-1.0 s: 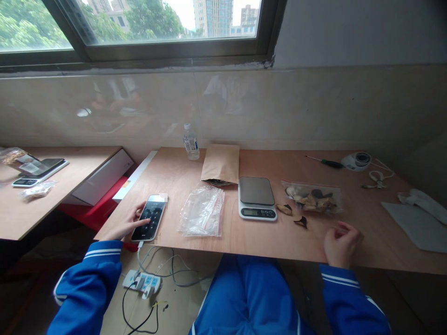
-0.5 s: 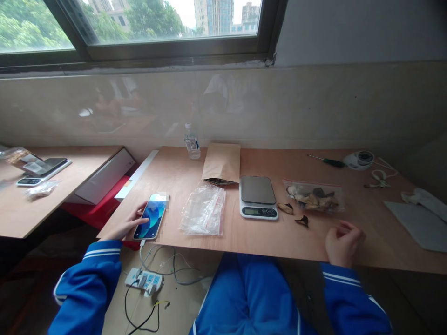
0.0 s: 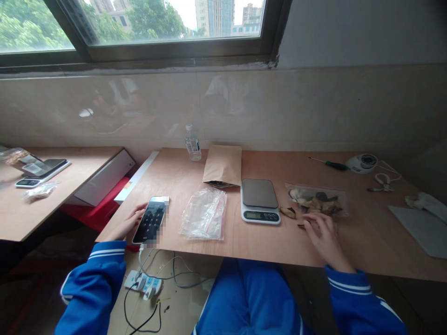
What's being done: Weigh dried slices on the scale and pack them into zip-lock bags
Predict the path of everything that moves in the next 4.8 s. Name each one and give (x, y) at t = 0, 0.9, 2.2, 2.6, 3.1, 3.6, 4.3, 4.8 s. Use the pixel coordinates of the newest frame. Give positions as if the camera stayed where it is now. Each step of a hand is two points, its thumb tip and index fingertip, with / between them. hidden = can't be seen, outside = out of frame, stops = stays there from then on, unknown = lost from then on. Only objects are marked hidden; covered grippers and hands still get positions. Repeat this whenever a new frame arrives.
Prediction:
left hand: (148, 207)/(151, 205) (149, 209)/(149, 204) (158, 212)/(151, 203) (153, 221)/(149, 204) (150, 218)/(148, 204) (206, 191)/(204, 178) (214, 173)/(215, 171) (214, 180)/(217, 177)
right hand: (307, 223)/(304, 218) (263, 191)/(257, 186) (265, 191)/(260, 186) (314, 205)/(303, 201) (310, 207)/(300, 206) (242, 202)/(235, 196) (219, 190)/(216, 186) (221, 187)/(220, 184)

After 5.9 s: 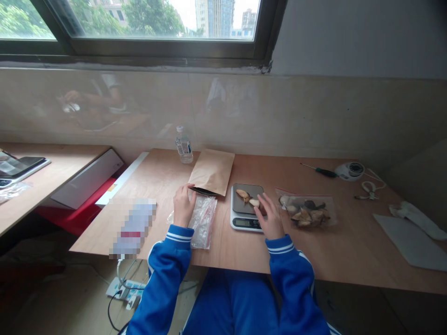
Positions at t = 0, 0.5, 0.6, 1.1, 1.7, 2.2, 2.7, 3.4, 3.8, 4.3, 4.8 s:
dark brown dried slice: hidden hidden hidden hidden hidden hidden hidden (221, 205) (242, 197) (245, 202) (245, 202)
left hand: (195, 193)/(195, 186) (194, 187)/(199, 177) (194, 185)/(199, 178) (198, 177)/(200, 175) (202, 186)/(204, 182) (200, 189)/(203, 184) (202, 192)/(204, 187) (201, 189)/(204, 185) (199, 179)/(201, 176) (199, 184)/(201, 180) (200, 188)/(202, 183)
right hand: (257, 208)/(257, 196) (242, 248)/(231, 240) (227, 243)/(217, 232) (207, 206)/(207, 193) (211, 191)/(209, 190) (205, 192)/(204, 188) (209, 191)/(210, 185) (230, 212)/(226, 205) (248, 206)/(241, 201) (204, 204)/(199, 190) (206, 191)/(205, 187)

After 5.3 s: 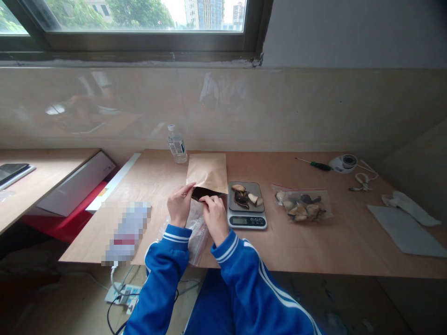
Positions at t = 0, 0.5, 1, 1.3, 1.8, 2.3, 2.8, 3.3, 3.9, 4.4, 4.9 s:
clear zip-lock bag: (196, 233) (196, 233) (192, 224) (192, 226) (193, 230) (202, 235) (228, 235) (213, 230) (211, 225) (222, 224) (224, 223)
pale cream dried slice: (254, 198) (254, 198) (254, 198) (254, 198) (254, 198) (254, 198) (254, 198) (254, 198) (253, 196) (235, 211) (223, 220)
golden oval dried slice: (203, 199) (256, 187) stops
left hand: (192, 188)/(195, 183) (191, 187)/(193, 183) (198, 239)/(196, 227) (197, 235)/(196, 232) (203, 236)/(200, 238) (229, 247)/(230, 246) (208, 239)/(205, 244) (201, 234)/(198, 219) (202, 224)/(200, 213) (217, 219)/(217, 210) (213, 219)/(211, 208)
right hand: (207, 205)/(199, 200) (255, 189)/(252, 186) (280, 223)/(273, 219) (269, 238)/(259, 236) (227, 258)/(218, 251) (230, 243)/(226, 237) (252, 233)/(250, 240) (265, 221)/(258, 218) (257, 205)/(256, 195) (228, 211)/(231, 204) (247, 206)/(241, 199)

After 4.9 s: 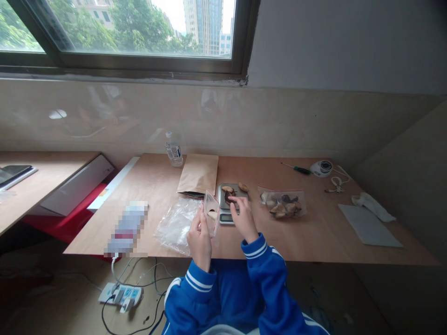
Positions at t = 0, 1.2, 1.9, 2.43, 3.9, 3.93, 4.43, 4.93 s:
clear zip-lock bag: (210, 215) (216, 225) (216, 218) (217, 214) stops
tan dried slice with brown edge: (227, 189) (227, 189) (231, 194) (221, 200) hidden hidden hidden hidden
pale cream dried slice: (212, 215) (216, 224) (216, 219) (217, 213) hidden hidden hidden hidden
golden oval dried slice: (243, 187) (243, 187) (243, 187) (243, 187) (243, 187) (243, 187) (240, 188) (228, 192)
left hand: (203, 213)/(202, 205) (207, 221)/(212, 216) (206, 216)/(208, 211) (209, 210)/(210, 206) stops
right hand: (233, 204)/(229, 197) (218, 230)/(230, 241) (235, 199)/(232, 192) (225, 200)/(221, 197) (242, 191)/(235, 189) (243, 191)/(238, 187) (243, 191)/(241, 187) (234, 196)/(233, 189)

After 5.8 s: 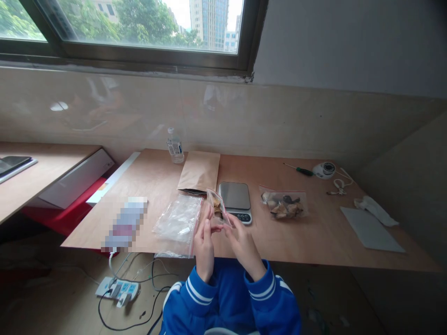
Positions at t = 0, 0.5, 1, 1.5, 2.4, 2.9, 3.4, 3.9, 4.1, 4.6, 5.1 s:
clear zip-lock bag: (217, 212) (229, 228) (230, 235) (233, 231) (224, 235) stops
left hand: (208, 220)/(209, 207) (205, 215)/(207, 207) (208, 217)/(213, 217) (210, 223)/(212, 221) (212, 230)/(213, 228) stops
right hand: (225, 226)/(222, 212) (251, 224)/(242, 221) (257, 222)/(246, 219) (259, 225)/(256, 223) (221, 230)/(220, 229) (215, 228)/(216, 230) stops

